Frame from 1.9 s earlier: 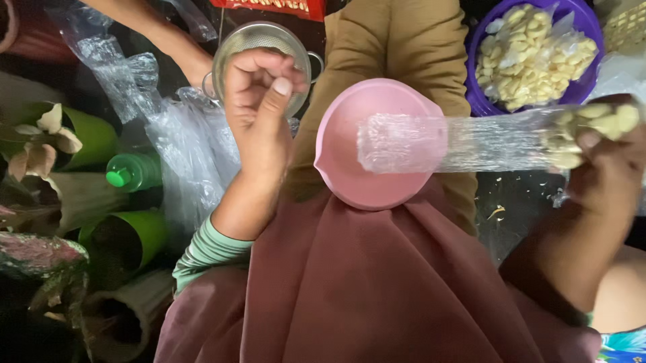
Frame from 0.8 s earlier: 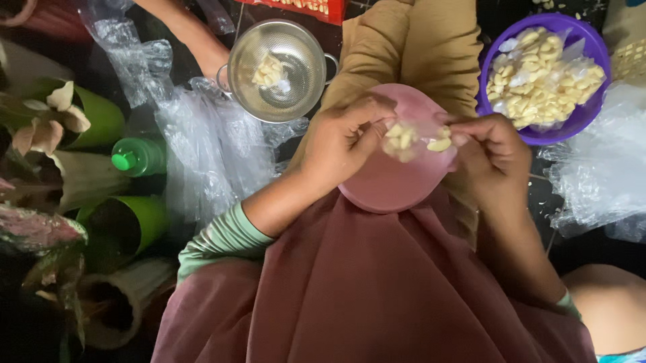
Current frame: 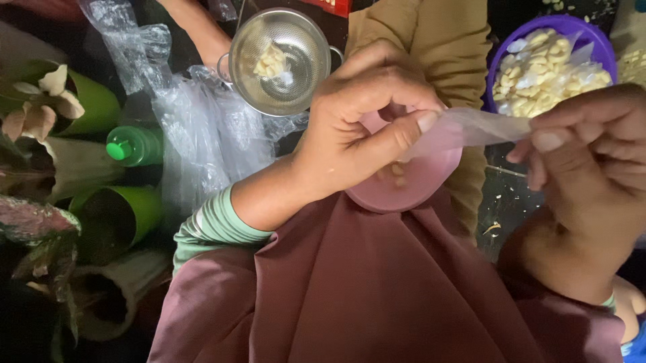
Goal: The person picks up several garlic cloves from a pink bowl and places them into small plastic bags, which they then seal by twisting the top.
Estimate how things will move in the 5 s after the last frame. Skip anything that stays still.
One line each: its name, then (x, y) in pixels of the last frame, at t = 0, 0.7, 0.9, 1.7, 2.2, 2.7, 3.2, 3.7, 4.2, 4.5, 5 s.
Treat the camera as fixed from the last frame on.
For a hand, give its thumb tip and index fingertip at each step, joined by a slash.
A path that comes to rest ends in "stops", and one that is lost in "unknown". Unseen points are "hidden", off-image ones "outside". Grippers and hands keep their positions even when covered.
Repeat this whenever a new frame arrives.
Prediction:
small clear plastic garlic bag: (462, 131) (291, 92) (208, 125) hidden hidden hidden hidden hidden hidden hidden hidden
small clear plastic garlic bag: hidden hidden hidden (561, 77) (586, 81) (467, 182) (495, 194) (460, 137) (457, 140) (433, 127) (450, 146)
left hand: (433, 115)/(437, 117) (267, 119)/(258, 89) (172, 107)/(168, 83) (223, 125)/(214, 111) (327, 139)/(335, 116) (470, 204)/(473, 171) (454, 207)/(459, 190) (432, 161)/(417, 154) (430, 170)/(406, 161) (417, 145)/(409, 140) (437, 174)/(427, 145)
right hand: (543, 128)/(553, 129) (554, 103)/(524, 95) (605, 106)/(615, 88) (533, 90)/(544, 75) (587, 83)/(606, 87) (464, 183)/(487, 181) (592, 210)/(598, 202) (441, 153)/(451, 143) (463, 143)/(470, 161) (455, 144)/(461, 136) (451, 145)/(468, 135)

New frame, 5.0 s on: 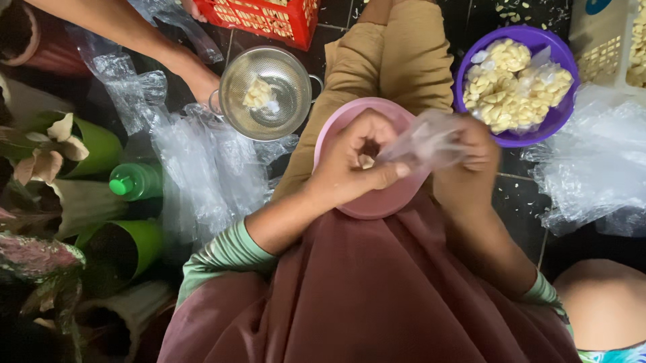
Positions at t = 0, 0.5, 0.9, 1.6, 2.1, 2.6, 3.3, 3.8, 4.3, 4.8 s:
small clear plastic garlic bag: (416, 146) (399, 151) (394, 160) (400, 157) (394, 130) (325, 99) (496, 164) (384, 160) (393, 158) (399, 139)
left hand: (406, 172)/(394, 146) (398, 158)/(385, 148) (370, 147)/(379, 136) (366, 136)/(369, 135) (381, 132)/(394, 121) (334, 100)/(366, 85) (295, 95)/(303, 89) (378, 158)/(384, 144) (378, 155)/(383, 153) (374, 126)/(375, 133)
right hand: (420, 146)/(433, 135) (418, 158)/(434, 141) (436, 152)/(439, 147) (446, 151)/(464, 147) (532, 117)/(512, 103) (383, 175)/(391, 130) (557, 196)/(563, 163) (389, 171)/(394, 134) (426, 158)/(420, 151) (435, 138)/(445, 134)

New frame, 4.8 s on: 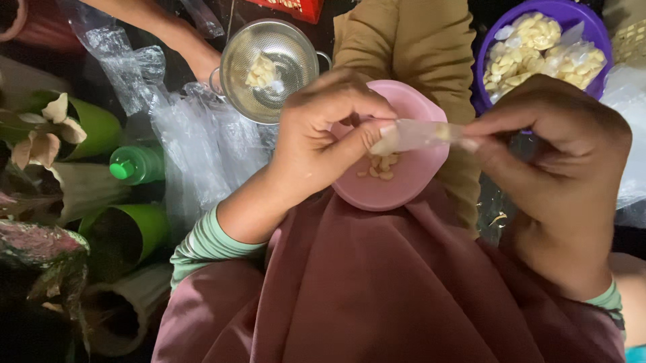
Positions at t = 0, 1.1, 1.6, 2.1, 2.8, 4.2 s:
small clear plastic garlic bag: (416, 136) (333, 60) (129, 124) (205, 135) hidden hidden
small clear plastic garlic bag: hidden hidden hidden (558, 89) (584, 71) (364, 159)
left hand: (390, 123)/(390, 129) (317, 100)/(331, 93) (119, 157)/(119, 155) (238, 153)/(201, 126) (162, 124)/(151, 119) (326, 131)/(329, 132)
right hand: (456, 135)/(468, 130) (521, 108)/(517, 106) (444, 138)/(451, 130) (537, 110)/(556, 94) (618, 84)/(616, 72) (394, 194)/(394, 164)

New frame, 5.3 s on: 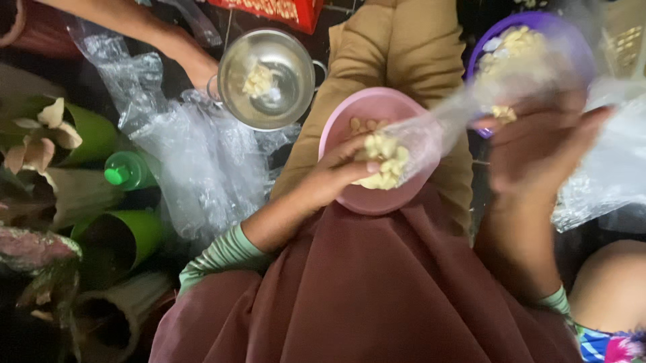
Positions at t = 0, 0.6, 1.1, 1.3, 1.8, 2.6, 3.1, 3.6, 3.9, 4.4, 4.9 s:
small clear plastic garlic bag: (424, 136) (457, 130) (425, 160) (389, 118) (418, 122) (466, 110) (448, 149) (334, 124) (358, 140) (394, 148) (406, 157)
left hand: (381, 173)/(393, 148) (358, 180)/(372, 159) (365, 167)/(369, 157) (362, 145)/(374, 150) (366, 151)/(372, 161) (385, 187)/(392, 168) (356, 200)/(368, 152) (291, 148)/(280, 107) (347, 169)/(353, 118) (384, 156)/(382, 127) (382, 144)/(385, 135)
right hand: (595, 119)/(561, 78) (562, 106)/(497, 78) (414, 146)/(426, 143) (383, 169)/(385, 152) (403, 160)/(398, 131) (508, 135)/(472, 96) (518, 118)/(517, 117) (426, 154)/(421, 143) (391, 160)/(391, 132) (428, 145)/(430, 139) (452, 149)/(459, 148)

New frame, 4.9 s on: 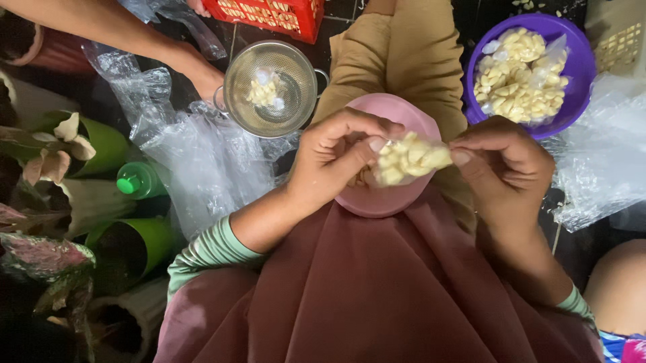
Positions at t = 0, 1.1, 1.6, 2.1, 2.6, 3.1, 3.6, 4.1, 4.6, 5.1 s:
small clear plastic garlic bag: (407, 160) (430, 123) (178, 79) (199, 149) hidden hidden hidden hidden hidden hidden
pink plastic bowl: (383, 154) (383, 154) (383, 154) (383, 154) (383, 154) (383, 154) (383, 154) (378, 159) (377, 169) (451, 181)
metal mesh strainer: (271, 89) (271, 89) (271, 89) (271, 89) (271, 89) (271, 89) (266, 93) (259, 82) (262, 105) (254, 80)
left hand: (382, 148)/(385, 139) (420, 162)/(428, 120) (193, 114)/(172, 97) (233, 187)/(226, 189) (244, 173)/(236, 179) (296, 179)/(294, 186) (282, 131)/(297, 141) (270, 122)/(285, 125) (265, 147)/(279, 151) (261, 124)/(279, 128)
right hand: (452, 151)/(459, 149) (533, 117)/(520, 121) (489, 141)/(486, 150) (504, 131)/(477, 143) (505, 128)/(475, 126) (532, 107)/(503, 115) (487, 159)/(478, 159) (435, 174)/(467, 135) (438, 185)/(442, 177) (534, 182)/(533, 173)

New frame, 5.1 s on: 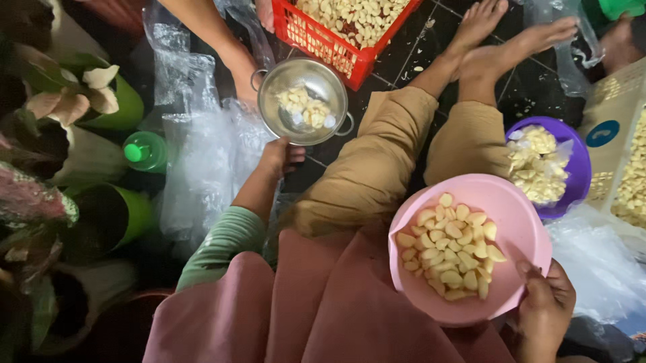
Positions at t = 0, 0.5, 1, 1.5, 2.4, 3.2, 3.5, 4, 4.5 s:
pink plastic bowl: (469, 249) (495, 260) (585, 263) outside (621, 247) (613, 276) (625, 286) (400, 199) (401, 213)
left hand: (290, 140)/(303, 150) (302, 192)/(306, 189) (311, 180)/(315, 193) (346, 109)/(348, 117) (398, 180)/(385, 175) (294, 121)/(285, 125) (285, 132)/(271, 140) (403, 154)/(409, 125) (399, 168)/(401, 168)
right hand: (524, 271)/(524, 264) (537, 276)/(538, 258) (622, 316)/(627, 282) outside (634, 343)/outside (519, 72)/(519, 79) (428, 94)/(455, 96) (427, 191)/(437, 183) (567, 151)/(552, 150)

